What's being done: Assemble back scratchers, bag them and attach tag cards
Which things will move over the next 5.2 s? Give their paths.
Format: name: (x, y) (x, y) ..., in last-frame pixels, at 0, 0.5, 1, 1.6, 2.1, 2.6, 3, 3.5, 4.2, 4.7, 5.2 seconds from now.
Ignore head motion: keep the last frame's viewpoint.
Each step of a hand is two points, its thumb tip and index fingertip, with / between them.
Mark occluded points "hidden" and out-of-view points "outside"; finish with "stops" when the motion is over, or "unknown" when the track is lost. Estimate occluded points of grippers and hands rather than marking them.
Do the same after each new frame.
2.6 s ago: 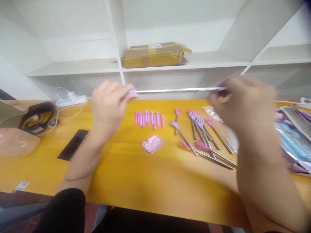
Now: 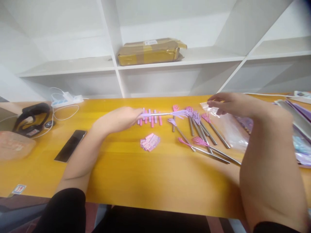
purple back scratcher with handle: (159, 115) (159, 117) (161, 105) (175, 107) (165, 96) (171, 95) (191, 81) (190, 93) (188, 109) (187, 105) (192, 97)
clear plastic bag: hidden hidden hidden (188, 82) (152, 82) (149, 88) (105, 87) (96, 107) (96, 105) (97, 106) (120, 90)
left hand: (141, 119)/(136, 123) (143, 118)/(141, 122) (143, 109)/(142, 111) (173, 131)/(175, 127) (172, 119)/(164, 124) (170, 117)/(160, 124) (138, 99)/(133, 106) (107, 113)/(111, 111) (107, 105)/(110, 104) (120, 112)/(129, 84) (128, 85)/(139, 78)

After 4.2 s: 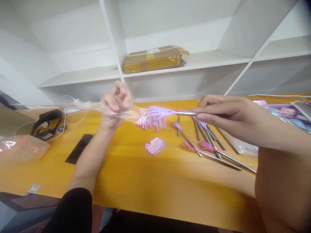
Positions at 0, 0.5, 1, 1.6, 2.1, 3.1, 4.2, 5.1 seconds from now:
purple back scratcher with handle: (190, 114) (190, 110) (195, 102) (196, 105) (193, 105) (179, 110) (157, 111) (151, 113)
clear plastic bag: (104, 111) (105, 113) (125, 97) (137, 94) (140, 96) (143, 106) (142, 109) (150, 113)
left hand: (114, 111)/(116, 110) (126, 118)/(134, 92) (133, 92)/(142, 86) (126, 92)/(134, 84) (133, 93)/(139, 88) (160, 109)/(158, 106) (158, 107)/(155, 104) (177, 128)/(178, 132)
right hand: (198, 120)/(192, 126) (197, 117)/(191, 121) (201, 110)/(196, 112) (203, 111)/(197, 112) (198, 112)/(194, 113) (180, 114)/(181, 108) (184, 126)/(183, 130) (169, 126)/(173, 129)

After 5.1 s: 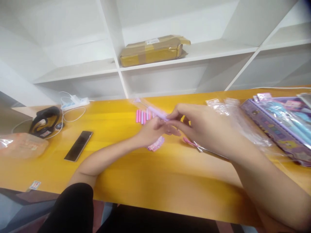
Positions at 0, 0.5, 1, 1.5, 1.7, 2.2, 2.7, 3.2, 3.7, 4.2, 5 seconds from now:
purple back scratcher with handle: (150, 108) (152, 92) (147, 86) (148, 94) (151, 94) (149, 100) (149, 86) (158, 80) (159, 80) (160, 78) (178, 111)
clear plastic bag: (148, 108) (149, 84) (146, 83) (146, 91) (150, 91) (148, 97) (147, 79) (157, 72) (159, 72) (160, 71) (182, 101)
left hand: (177, 123)/(177, 128) (177, 125)/(174, 126) (163, 108)/(170, 118) (162, 108)/(160, 117) (165, 111)/(162, 116) (160, 105)/(157, 100) (163, 108)/(162, 96) (168, 117)/(168, 109) (169, 116)/(165, 113) (167, 115)/(166, 110) (160, 142)/(163, 140)
right hand: (168, 121)/(173, 125) (165, 123)/(163, 124) (162, 123)/(156, 125) (158, 121)/(167, 124) (164, 120)/(162, 124) (164, 123)/(159, 130) (160, 121)/(161, 121) (160, 121)/(166, 122) (160, 121)/(171, 110) (160, 122)/(170, 108) (170, 105)/(174, 110)

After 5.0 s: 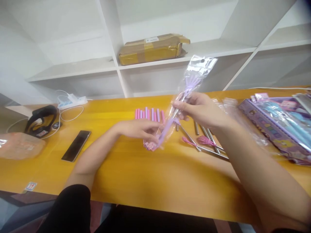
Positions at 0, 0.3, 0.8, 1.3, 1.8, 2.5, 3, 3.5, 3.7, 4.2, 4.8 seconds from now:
purple back scratcher with handle: (177, 110) (149, 139) (143, 162) (143, 171) (144, 174) (149, 174) stops
clear plastic bag: (182, 100) (150, 136) (142, 161) (142, 170) (143, 173) (148, 173) stops
pink tag card: hidden hidden hidden (156, 138) (160, 128) (154, 138) (155, 137) (159, 134) (162, 126) (170, 122) (157, 131)
left hand: (159, 142)/(162, 139) (148, 109)/(151, 104) (150, 124)/(147, 121) (151, 137)/(149, 131) (151, 138)/(151, 133) (153, 149)/(153, 129) (154, 147)/(153, 127) (155, 148)/(154, 127) (154, 150)/(154, 128) (153, 152)/(157, 128) (146, 139)/(154, 129)
right hand: (170, 104)/(174, 109) (142, 134)/(149, 136) (154, 141)/(159, 135) (158, 140)/(163, 137) (162, 131)/(165, 132) (158, 141)/(158, 141) (158, 140)/(160, 138) (159, 136)/(161, 135) (162, 131)/(164, 128) (168, 124)/(167, 125) (161, 132)/(162, 129)

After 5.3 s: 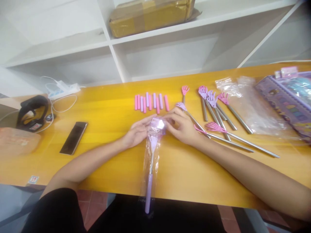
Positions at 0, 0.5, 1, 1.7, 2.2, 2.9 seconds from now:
purple back scratcher with handle: (151, 168) (150, 168) (151, 170) (150, 172) stops
pink tag card: (157, 124) (156, 128) (158, 128) (156, 127) (159, 132) (159, 133)
left hand: (148, 129)/(158, 116) (149, 128)/(156, 115) (156, 130)/(156, 113) (157, 133)/(159, 124) stops
right hand: (165, 122)/(161, 121) (163, 126)/(160, 127) (164, 121)/(163, 121) (160, 134)/(162, 133) (155, 138)/(155, 130) (158, 137)/(155, 125)

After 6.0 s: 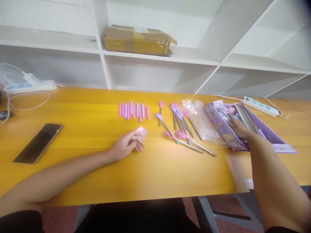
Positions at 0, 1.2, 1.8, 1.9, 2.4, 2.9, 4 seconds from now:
purple-claw metal scratcher rod: (184, 127) (205, 96) (218, 92) (220, 92) (231, 91) (184, 106) (173, 104)
purple handle grip: (126, 111) (126, 111) (126, 111) (126, 111) (129, 100) (132, 133) (132, 135)
left hand: (138, 141)/(142, 139) (137, 143)/(141, 141) (124, 122)/(126, 100) (124, 122)/(126, 100) (127, 109)/(129, 90) (135, 130)/(134, 135) (135, 135)/(139, 129)
right hand: (224, 121)/(225, 121) (201, 92)/(201, 96) (208, 85)/(203, 92) (209, 85)/(204, 92) (212, 84)/(209, 85) (172, 97)/(174, 96) (169, 97)/(164, 102)

